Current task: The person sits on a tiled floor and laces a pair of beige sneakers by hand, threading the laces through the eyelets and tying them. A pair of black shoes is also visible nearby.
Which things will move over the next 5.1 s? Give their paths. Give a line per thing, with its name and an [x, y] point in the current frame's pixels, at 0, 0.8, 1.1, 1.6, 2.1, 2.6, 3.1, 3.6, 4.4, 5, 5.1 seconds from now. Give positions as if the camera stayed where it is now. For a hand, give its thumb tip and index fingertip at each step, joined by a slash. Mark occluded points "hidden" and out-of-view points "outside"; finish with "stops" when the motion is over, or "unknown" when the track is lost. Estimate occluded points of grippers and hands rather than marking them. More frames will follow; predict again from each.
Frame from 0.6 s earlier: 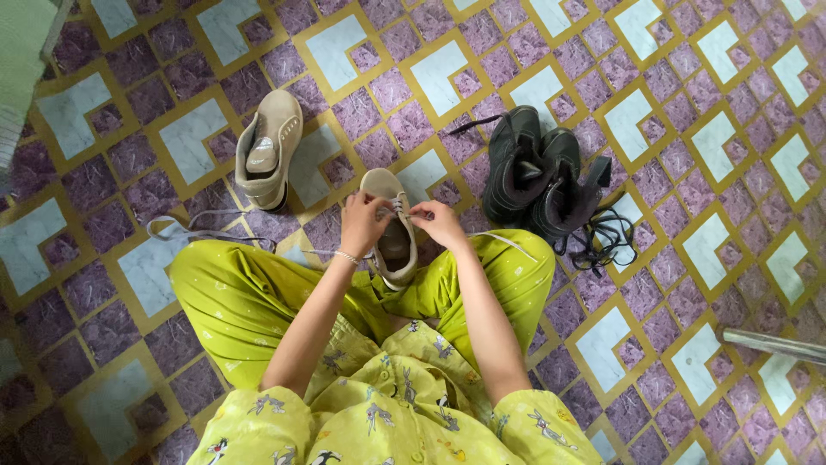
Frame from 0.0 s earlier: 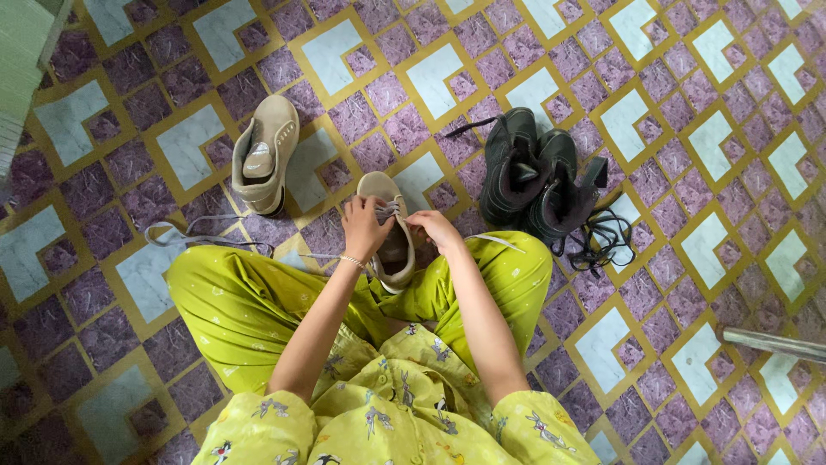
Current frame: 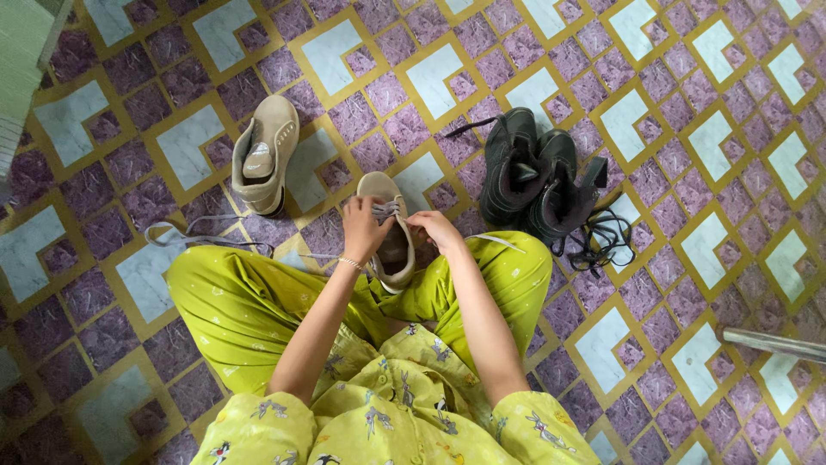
light grey shoelace: [387, 212] [384, 214] [385, 215] [383, 217] [383, 215] [382, 213] [373, 217] [371, 221] [370, 223] [361, 227] [362, 226]
left hand: [390, 219]/[377, 204] [360, 230]/[357, 240] [335, 227]/[336, 234] [296, 222]/[290, 222] [280, 213]/[256, 213] [385, 243]/[367, 226] [371, 239]/[366, 232] [372, 239]/[366, 232] [357, 232]/[357, 235] [309, 251]/[308, 242] [341, 245]/[336, 230]
right hand: [411, 219]/[408, 225] [415, 221]/[413, 226] [432, 225]/[426, 222] [492, 225]/[485, 217] [506, 245]/[502, 211] [410, 210]/[408, 206] [381, 225]/[374, 223] [374, 230]/[379, 228] [376, 230]/[375, 225] stops

